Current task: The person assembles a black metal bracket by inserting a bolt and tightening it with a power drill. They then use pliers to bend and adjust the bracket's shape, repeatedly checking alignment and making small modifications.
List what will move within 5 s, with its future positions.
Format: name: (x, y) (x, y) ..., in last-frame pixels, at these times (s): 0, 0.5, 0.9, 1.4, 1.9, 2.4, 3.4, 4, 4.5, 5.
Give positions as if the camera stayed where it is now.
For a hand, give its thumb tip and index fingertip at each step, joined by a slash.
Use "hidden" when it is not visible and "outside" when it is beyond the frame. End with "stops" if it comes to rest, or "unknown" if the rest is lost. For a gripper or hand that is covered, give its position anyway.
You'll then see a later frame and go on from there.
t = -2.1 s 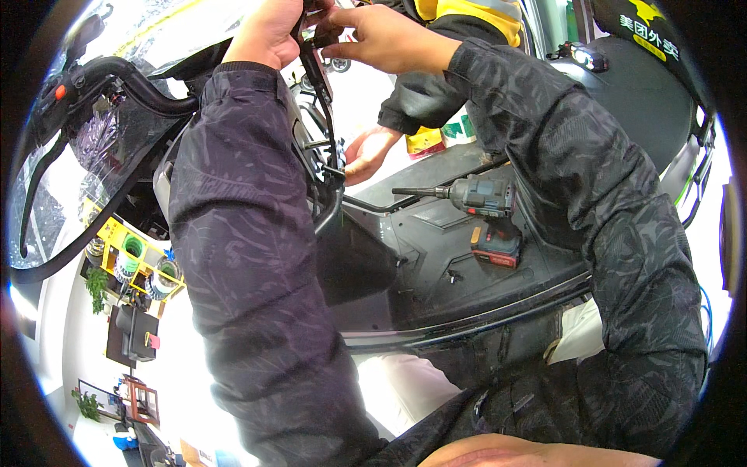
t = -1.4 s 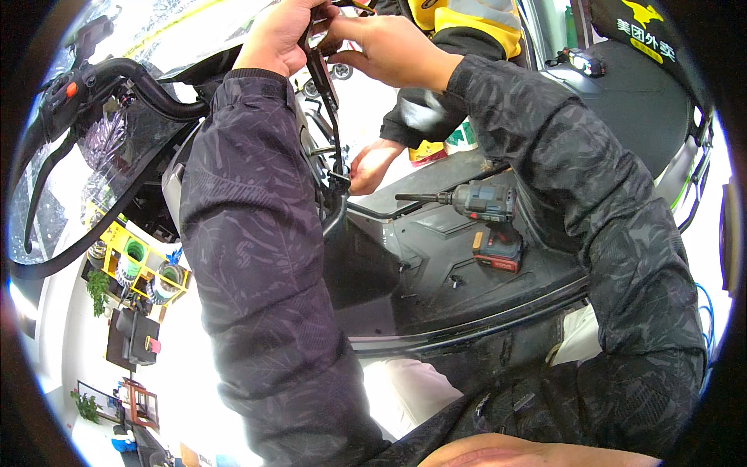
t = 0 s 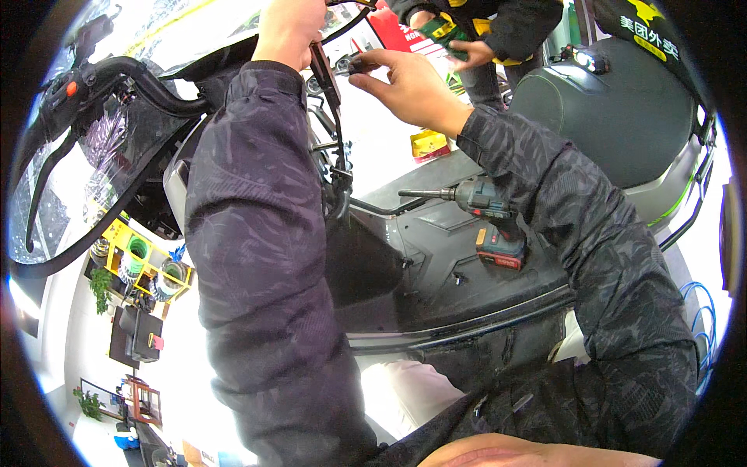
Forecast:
black metal bracket: (320, 61) outside (487, 271) (468, 307) (446, 297) (450, 295) (460, 290) (474, 301) (473, 304) (472, 335)
bolt with black knob: (354, 64) (496, 252) (554, 248) (506, 333) (482, 325) (482, 322) (508, 251) (508, 242) (507, 247) (508, 297)
bolt with black knob: hidden hidden (589, 264) (544, 327) (517, 320) (517, 315) (529, 289) (529, 287) (528, 292) (528, 293)
left hand: outside/(327, 8) outside (481, 201)/(499, 246) (464, 251)/(479, 282) (436, 253)/(452, 273) unknown
right hand: (351, 80)/(353, 63) (495, 255)/(489, 238) (554, 267)/(549, 239) (519, 338)/(505, 322) (494, 326)/(481, 314) (493, 326)/(481, 311) (522, 254)/(509, 254) (516, 252)/(499, 243) (517, 255)/(500, 242) (516, 286)/(509, 259)

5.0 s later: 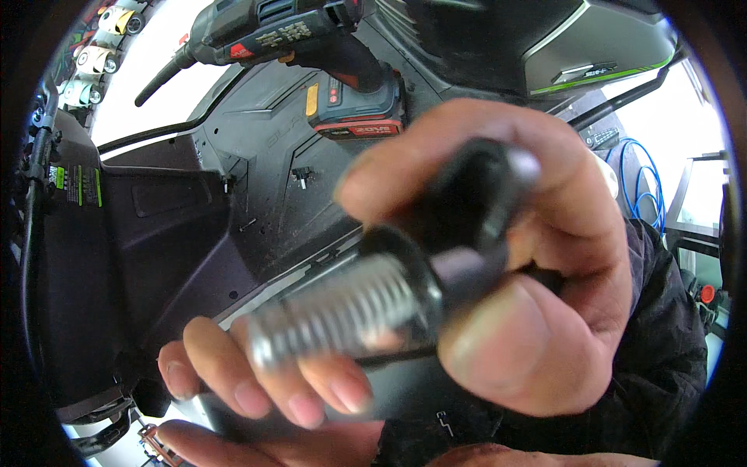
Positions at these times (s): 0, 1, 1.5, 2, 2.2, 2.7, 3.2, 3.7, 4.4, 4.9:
black metal bracket: (338, 397) (304, 310) (232, 282) (190, 231) (197, 219) (222, 215) (224, 216) (235, 229) (242, 221) (240, 225)
bolt with black knob: (409, 280) (357, 124) (342, 190) (368, 262) (358, 260) (413, 78) outside (363, 77) (382, 222) (368, 248)
bolt with black knob: (467, 243) (463, 241) hidden hidden hidden (464, 115) outside (424, 104) (433, 243) (430, 215)
left hand: (155, 451)/(171, 392) (160, 320)/(215, 291) (130, 254)/(174, 226) (178, 203)/(230, 198) (198, 192)/(250, 202) (229, 188)/(267, 197) (235, 193)/(272, 208) (224, 197)/(256, 204) (229, 186)/(259, 195) (225, 191)/(254, 199)
right hand: (426, 240)/(379, 145) (395, 129)/(337, 101) (351, 201)/(336, 161) (398, 265)/(367, 247) (385, 267)/(357, 248) (383, 21)/(385, 76) unknown

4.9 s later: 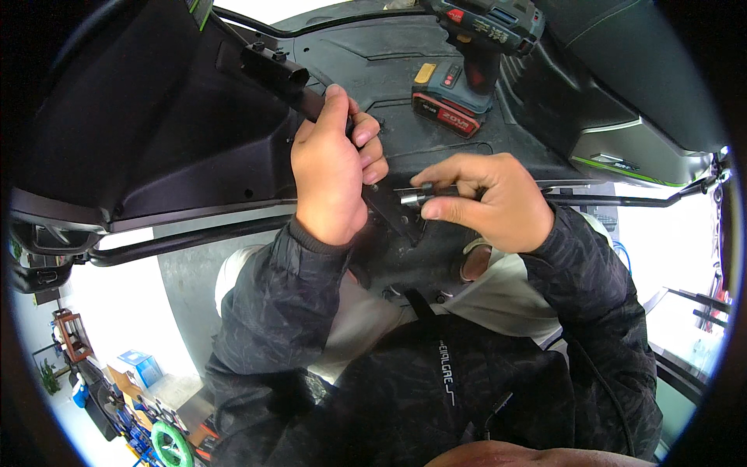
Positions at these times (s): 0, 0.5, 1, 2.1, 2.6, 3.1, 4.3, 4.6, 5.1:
black metal bracket: (330, 123) (330, 119) (328, 118) (338, 111) (344, 113) (354, 108) (364, 124) (368, 118) (349, 138)
bolt with black knob: (420, 196) (415, 211) (407, 217) (406, 210) (405, 209) (403, 207) (401, 224) (412, 207) (432, 176)
left hand: (338, 89)/(357, 110) (345, 91)/(362, 116) (346, 91)/(362, 118) (352, 86)/(368, 113) (354, 89)/(372, 116) (366, 91)/(372, 114) (346, 77)/(396, 104) (347, 85)/(396, 121) (353, 101)/(351, 102)
right hand: (433, 211)/(423, 182) (432, 220)/(412, 199) (431, 220)/(409, 209) (417, 226)/(403, 189) (406, 222)/(408, 198) (398, 207)/(416, 216) (411, 247)/(402, 219) (420, 238)/(404, 216) (440, 190)/(425, 159)

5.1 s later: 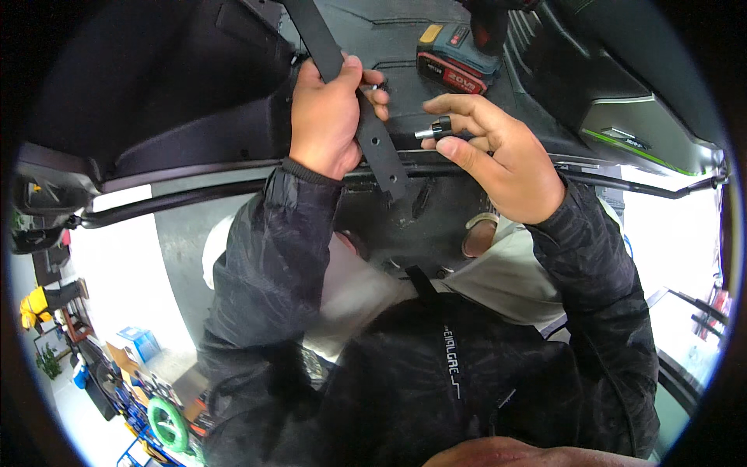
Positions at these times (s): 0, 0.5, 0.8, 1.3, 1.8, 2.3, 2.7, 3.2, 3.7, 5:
black metal bracket: (350, 93) (338, 93) (335, 94) (331, 88) (326, 83) (325, 76) (329, 71) (324, 70) (323, 71) (300, 63)
bolt with black knob: (435, 130) (406, 166) (400, 168) (400, 166) (401, 169) (403, 170) (403, 169) (398, 172) (397, 171) (376, 154)
bolt with black knob: hidden (466, 177) (463, 176) (459, 173) (455, 182) (451, 191) (447, 197) hidden hidden hidden
left hand: (355, 55)/(353, 58) (327, 55)/(336, 51) (324, 55)/(335, 60) (327, 50)/(336, 54) (324, 52)/(331, 54) (325, 53)/(333, 53) (330, 49)/(333, 46) (330, 49)/(330, 45) (329, 50)/(332, 46) (307, 31)/(315, 44)
right hand: (445, 143)/(429, 113) (424, 180)/(413, 153) (425, 179)/(403, 163) (414, 187)/(406, 155) (404, 182)/(406, 162) (404, 193)/(432, 164) (404, 149)/(424, 199) (390, 174)/(422, 173) (385, 193)/(416, 168) (376, 133)/(396, 178)

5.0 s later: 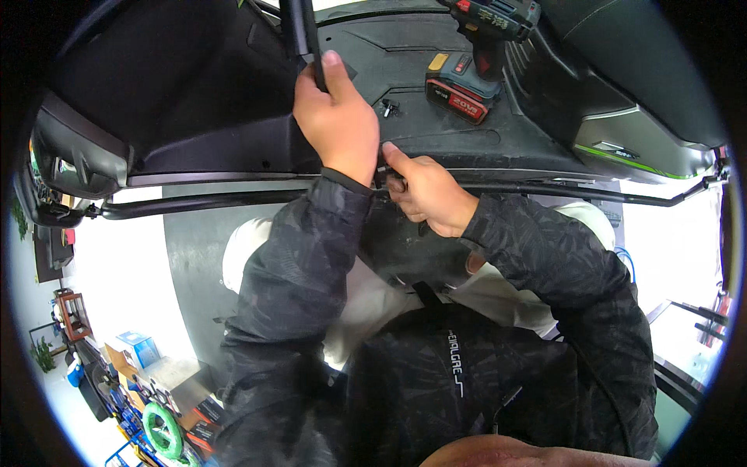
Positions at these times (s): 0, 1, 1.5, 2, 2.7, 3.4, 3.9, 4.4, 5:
black metal bracket: (323, 84) (326, 86) (409, 117) (377, 134) (392, 115) (380, 92) (418, 93) (430, 107) (499, 122)
bolt with black knob: (388, 170) (388, 162) (398, 180) (409, 202) (415, 193) (420, 178) (458, 176) (475, 179) hidden
left hand: (331, 56)/(336, 68) (327, 61)/(337, 73) (416, 95)/(402, 72) (334, 65)/(349, 77) (373, 76)/(381, 85) (355, 53)/(371, 72) (364, 46)/(383, 55) (394, 56)/(411, 67) (353, 358)/(344, 343)
right hand: (388, 152)/(405, 192) (388, 153)/(402, 183) (379, 148)/(375, 167) (401, 219)/(405, 174) (403, 207)/(415, 185) (424, 172)/(408, 180) (504, 141)/(447, 193) (512, 131)/(450, 163) (506, 129)/(506, 127)

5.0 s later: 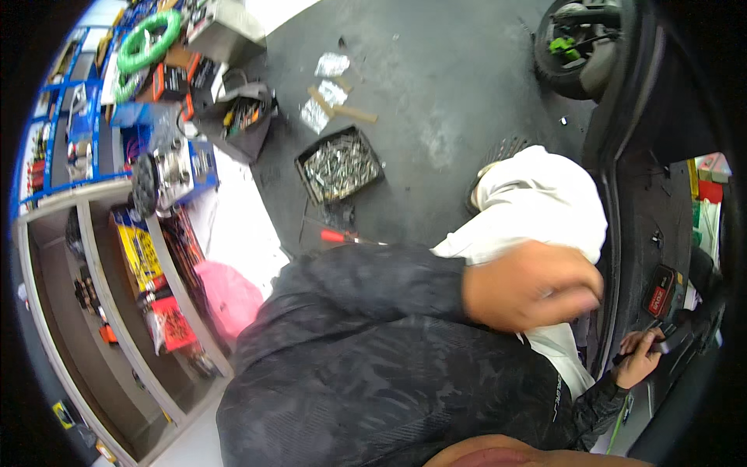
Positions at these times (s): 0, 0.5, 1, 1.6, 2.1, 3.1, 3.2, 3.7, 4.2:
black metal bracket: (665, 336) (598, 303) (564, 248) (530, 188) hidden hidden hidden (484, 167) (484, 167)
gray fabric tool bag: (239, 123) (239, 123) (239, 123) (239, 123) (243, 118) (280, 162) stops
yellow and black hand tool: hidden hidden hidden hidden hidden (296, 188) (296, 188) (291, 176) (216, 155)
left hand: (575, 310)/(582, 294) (262, 206)/(265, 209) (287, 258)/(270, 270) (298, 240)/(278, 226) (243, 147)/(237, 129) (287, 197)/(285, 198) (290, 197)/(285, 194) (286, 185)/(284, 187) (222, 168)/(217, 174)
right hand: (650, 333)/(647, 331) (606, 296)/(609, 295) (574, 276)/(586, 259) (539, 220)/(548, 199) (499, 251)/(505, 243) (484, 253)/(491, 245) (483, 251)/(490, 243) (495, 234)/(502, 226) (509, 167)/(514, 165)

